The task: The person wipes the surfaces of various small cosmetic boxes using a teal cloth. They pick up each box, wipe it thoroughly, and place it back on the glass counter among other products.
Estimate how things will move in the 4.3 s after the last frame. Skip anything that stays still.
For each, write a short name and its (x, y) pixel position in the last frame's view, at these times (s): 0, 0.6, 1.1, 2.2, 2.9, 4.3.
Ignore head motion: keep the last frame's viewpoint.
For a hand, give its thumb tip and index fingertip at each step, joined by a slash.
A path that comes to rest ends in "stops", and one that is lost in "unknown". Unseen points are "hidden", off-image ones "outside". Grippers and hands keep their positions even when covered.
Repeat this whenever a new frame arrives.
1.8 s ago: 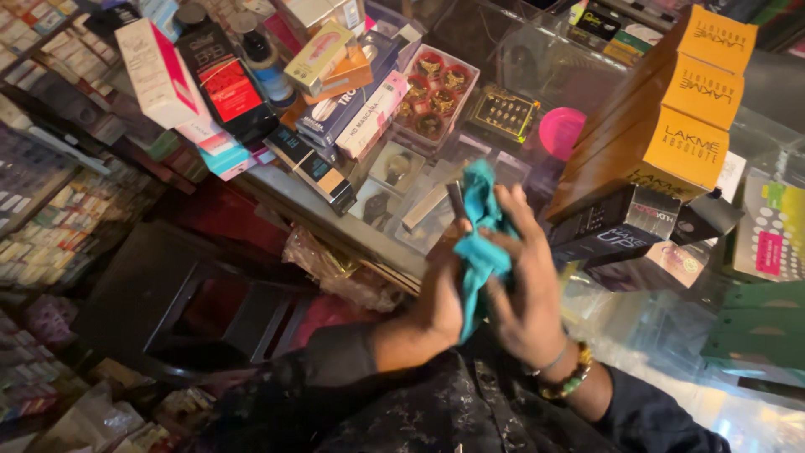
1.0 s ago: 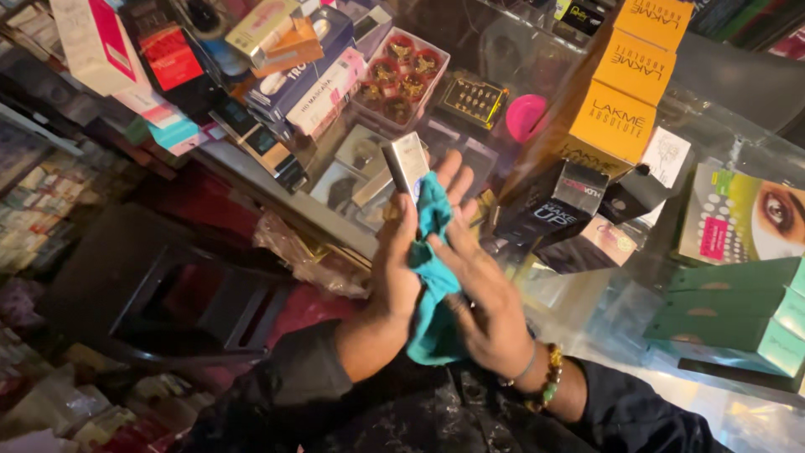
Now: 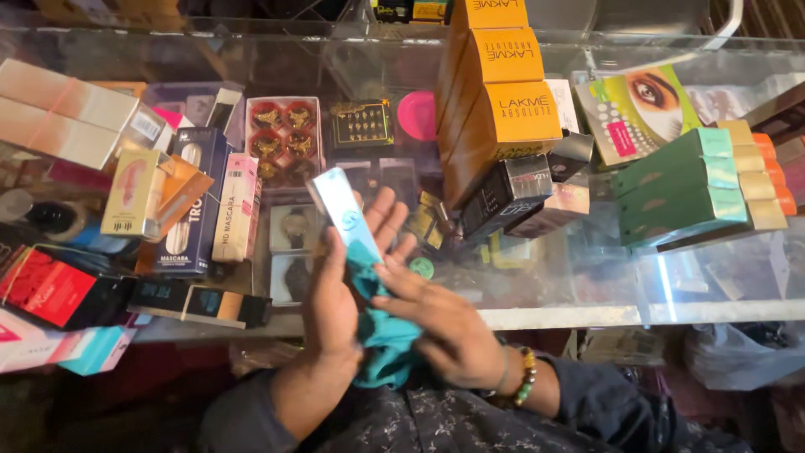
teal cloth: (381, 325) (415, 277) (422, 313) (395, 283) (423, 283) (482, 309)
slim silver cosmetic box: (346, 220) (391, 205) (367, 221) (338, 222) hidden (434, 229)
left hand: (323, 233)/(358, 191) (393, 247)/(409, 201) (355, 236)/(382, 201) (349, 239)/(357, 192) (426, 315)/(419, 291) (440, 249)/(408, 212)
right hand: (420, 339)/(380, 300) (433, 289)/(402, 256) (469, 316)/(420, 294) (441, 306)/(410, 281) (395, 242)/(391, 252) (496, 298)/(490, 303)

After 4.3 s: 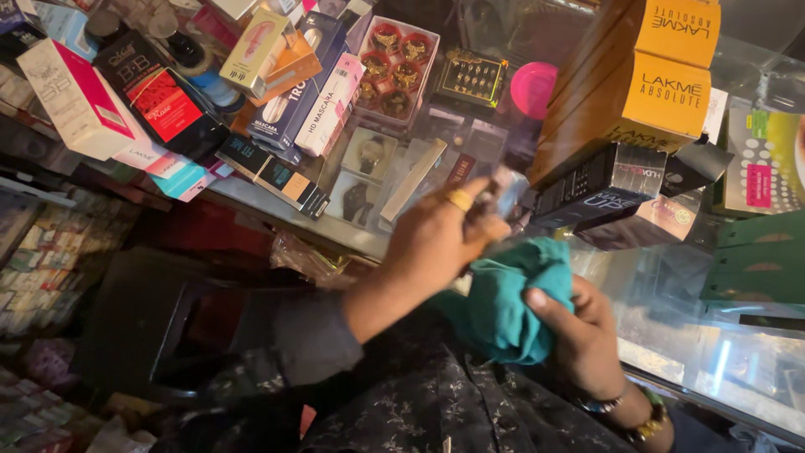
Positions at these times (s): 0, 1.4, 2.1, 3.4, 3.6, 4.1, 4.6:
teal cloth: (513, 299) (492, 205) (513, 187) (532, 200) (446, 215) (424, 233) (421, 269)
slim maroon cosmetic box: (460, 174) (455, 288) (461, 227) (421, 219) (424, 203) (434, 162) (390, 167)
left hand: (497, 224)/(481, 177) (446, 264)/(468, 263) (433, 240)/(461, 224) (424, 218)/(439, 185) (410, 208)/(441, 196) (416, 190)/(424, 152) (374, 173)/(376, 132)
right hand: (532, 295)/(524, 298) (469, 247)/(476, 209) (572, 168)/(497, 147) (504, 201)/(530, 169) (447, 297)/(436, 277) (436, 276)/(446, 203) (456, 295)/(423, 262)

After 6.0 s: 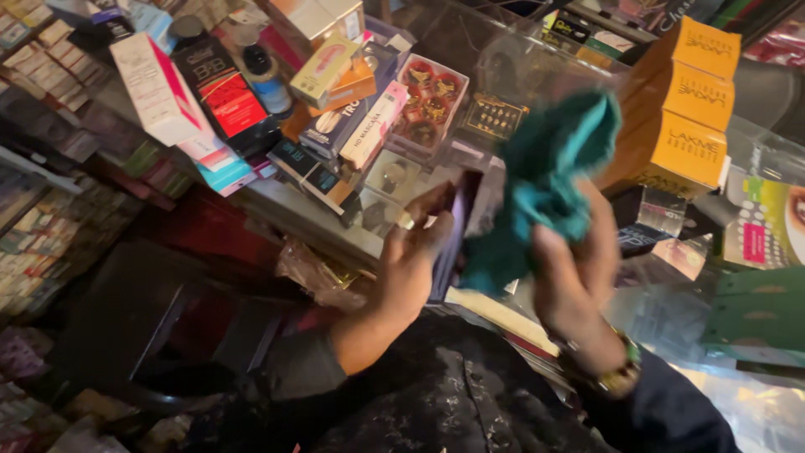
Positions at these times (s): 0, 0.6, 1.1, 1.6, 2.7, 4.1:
teal cloth: (543, 189) (512, 206) (457, 229) (450, 224) (524, 249) (497, 226)
slim maroon cosmetic box: (454, 237) (468, 269) (433, 280) (468, 161) (455, 239) (478, 192)
left hand: (446, 220)/(459, 187) (469, 255)/(475, 229) (463, 265)/(464, 228) (438, 206)/(455, 186) (445, 212)/(459, 189) (460, 247)/(463, 220)
right hand: (536, 233)/(557, 182) (526, 210)/(541, 199) (491, 250)/(502, 204) (471, 275)/(468, 224) (533, 260)/(529, 232) (489, 257)/(509, 212)

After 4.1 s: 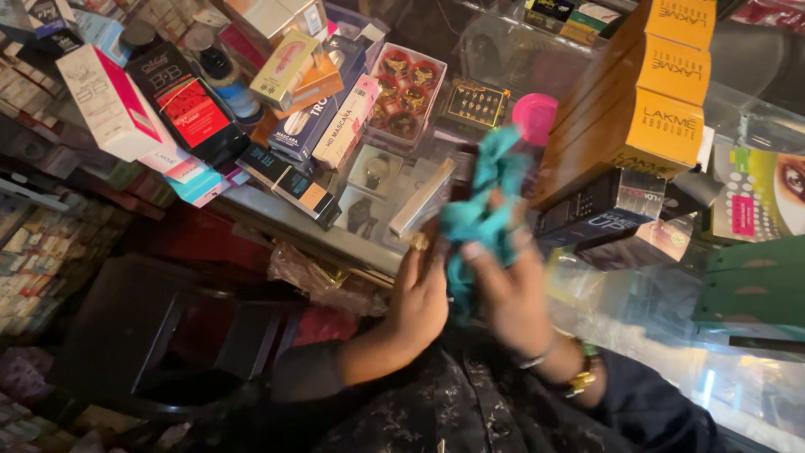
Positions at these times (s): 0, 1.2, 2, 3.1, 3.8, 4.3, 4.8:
teal cloth: (482, 216) (525, 344) (544, 254) (512, 240) (473, 296) (406, 230) (496, 249)
slim maroon cosmetic box: (460, 182) (514, 213) hidden hidden hidden hidden hidden
slim silver cosmetic box: (423, 196) (423, 196) (469, 204) (374, 198) (395, 194) (409, 207) (419, 217)
left hand: (445, 240)/(448, 212) (523, 244)/(496, 201) (436, 248)/(440, 227) (385, 229)/(413, 192) (376, 223)/(409, 170) (431, 245)/(410, 198) (395, 200)/(403, 176)
right hand: (476, 248)/(494, 200) (547, 324)/(527, 326) (522, 327)/(530, 274) (519, 259)/(536, 209) (452, 293)/(439, 246) (438, 265)/(424, 217) (501, 278)/(490, 230)

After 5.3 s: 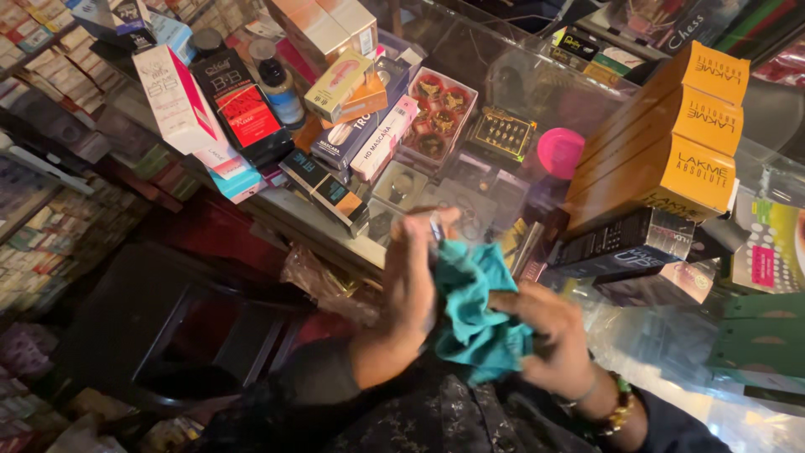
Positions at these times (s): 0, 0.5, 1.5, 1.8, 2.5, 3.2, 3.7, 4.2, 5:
teal cloth: (478, 308) (471, 293) (438, 294) (479, 320) (459, 276) (492, 241) (457, 127) (410, 156) (410, 156)
slim maroon cosmetic box: (543, 245) (543, 245) (543, 245) (543, 245) (543, 245) hidden hidden hidden (533, 260)
slim silver cosmetic box: (436, 235) (436, 237) (403, 208) (449, 294) (420, 243) (401, 209) (400, 278) (415, 252) (538, 279)
left hand: (415, 223)/(451, 212) (406, 200)/(437, 211) (385, 211)/(414, 170) (460, 304)/(460, 231) (437, 258)/(450, 245) (372, 203)/(399, 200) (395, 291)/(413, 275) (427, 267)/(420, 241) (516, 286)/(499, 255)
right hand: (496, 343)/(489, 296) (458, 335)/(456, 291) (452, 341)/(447, 291) (488, 304)/(462, 299) (451, 313)/(465, 246) (474, 284)/(472, 250) (468, 142)/(470, 92) (462, 263)/(460, 226) (537, 315)/(529, 296)

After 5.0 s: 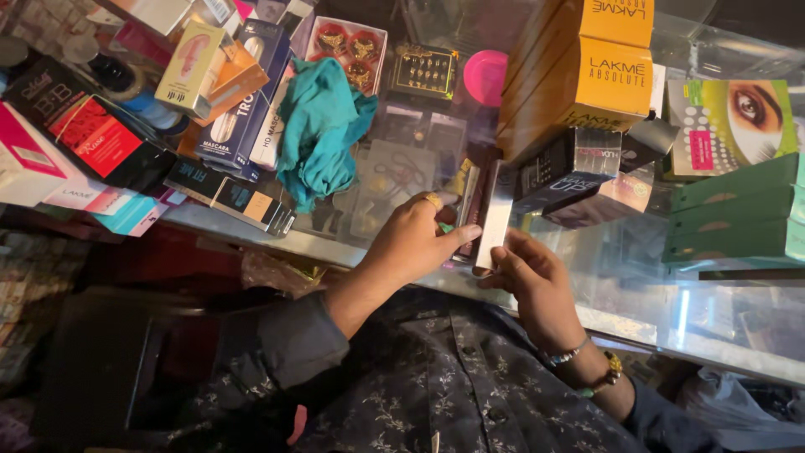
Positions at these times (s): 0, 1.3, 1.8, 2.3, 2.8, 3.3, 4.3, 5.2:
slim silver cosmetic box: (465, 201) (455, 200) (484, 164) (465, 183) (464, 180) (460, 183) (430, 182) (417, 221)
slim maroon cosmetic box: (478, 208) (470, 207) (466, 209) (457, 226) (454, 220) (462, 222) (443, 216) (428, 254)
slim silver cosmetic box: (496, 216) (485, 205) (479, 183) (480, 202) (464, 196) (462, 201) (437, 195) (422, 234)
left hand: (475, 232)/(453, 203) (456, 249)/(438, 212) (441, 254)/(443, 196) (462, 250)/(439, 175) (455, 242)/(444, 183) (451, 243)/(440, 186) (414, 240)/(394, 147) (399, 282)/(390, 187)
right hand: (502, 253)/(491, 236) (475, 245)/(464, 230) (453, 252)/(467, 210) (447, 250)/(463, 214) (448, 251)/(452, 211) (447, 254)/(447, 217) (446, 281)/(451, 229) (444, 265)/(440, 207)

